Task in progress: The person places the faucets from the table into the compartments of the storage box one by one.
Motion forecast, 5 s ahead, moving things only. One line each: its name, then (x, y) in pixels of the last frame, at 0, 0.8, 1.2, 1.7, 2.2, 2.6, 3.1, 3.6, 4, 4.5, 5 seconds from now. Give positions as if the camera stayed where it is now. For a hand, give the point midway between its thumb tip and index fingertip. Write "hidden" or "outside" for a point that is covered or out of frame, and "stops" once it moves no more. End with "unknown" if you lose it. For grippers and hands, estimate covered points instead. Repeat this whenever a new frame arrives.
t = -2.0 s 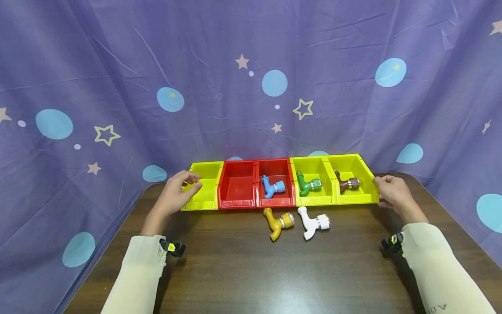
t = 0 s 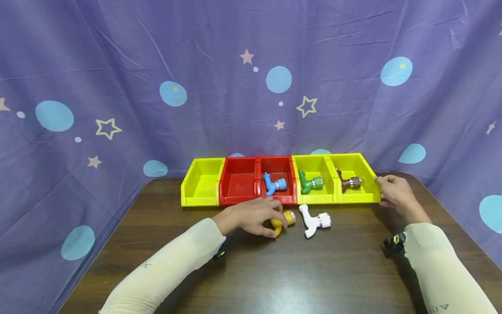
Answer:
yellow faucet: (281, 221) (281, 220) (282, 221) (276, 214) (259, 197) (245, 186) (242, 181) (242, 178) (242, 179) (242, 180) (243, 183)
left hand: (276, 233) (275, 238) (276, 239) (268, 231) (253, 212) (239, 200) (236, 194) stops

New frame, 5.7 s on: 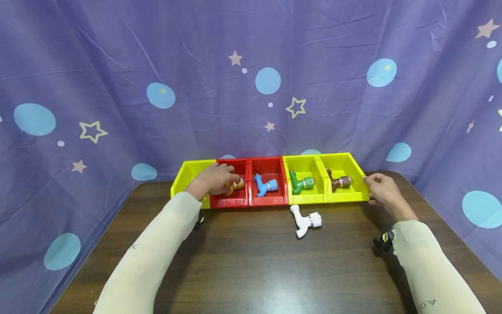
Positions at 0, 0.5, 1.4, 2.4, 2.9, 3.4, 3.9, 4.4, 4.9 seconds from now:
white faucet: (305, 222) (305, 222) (305, 222) (307, 222) (307, 223) (311, 227) (306, 217) (288, 205) (264, 193)
left hand: (229, 189) (236, 182) (273, 200) (301, 234) (300, 238) (303, 243) (298, 234) (280, 220) (258, 207)

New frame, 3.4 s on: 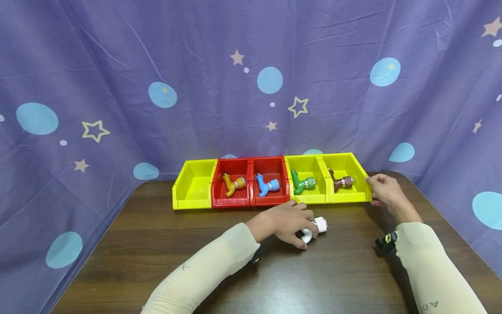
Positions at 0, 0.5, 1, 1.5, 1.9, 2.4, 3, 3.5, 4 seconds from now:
white faucet: (312, 228) (307, 217) (290, 205) (266, 193) (251, 187) (232, 181) (208, 176) (198, 178) (199, 179)
left hand: (304, 244) (300, 234) (281, 220) (260, 207) (246, 201) (225, 195) (204, 189) (194, 190) (193, 190)

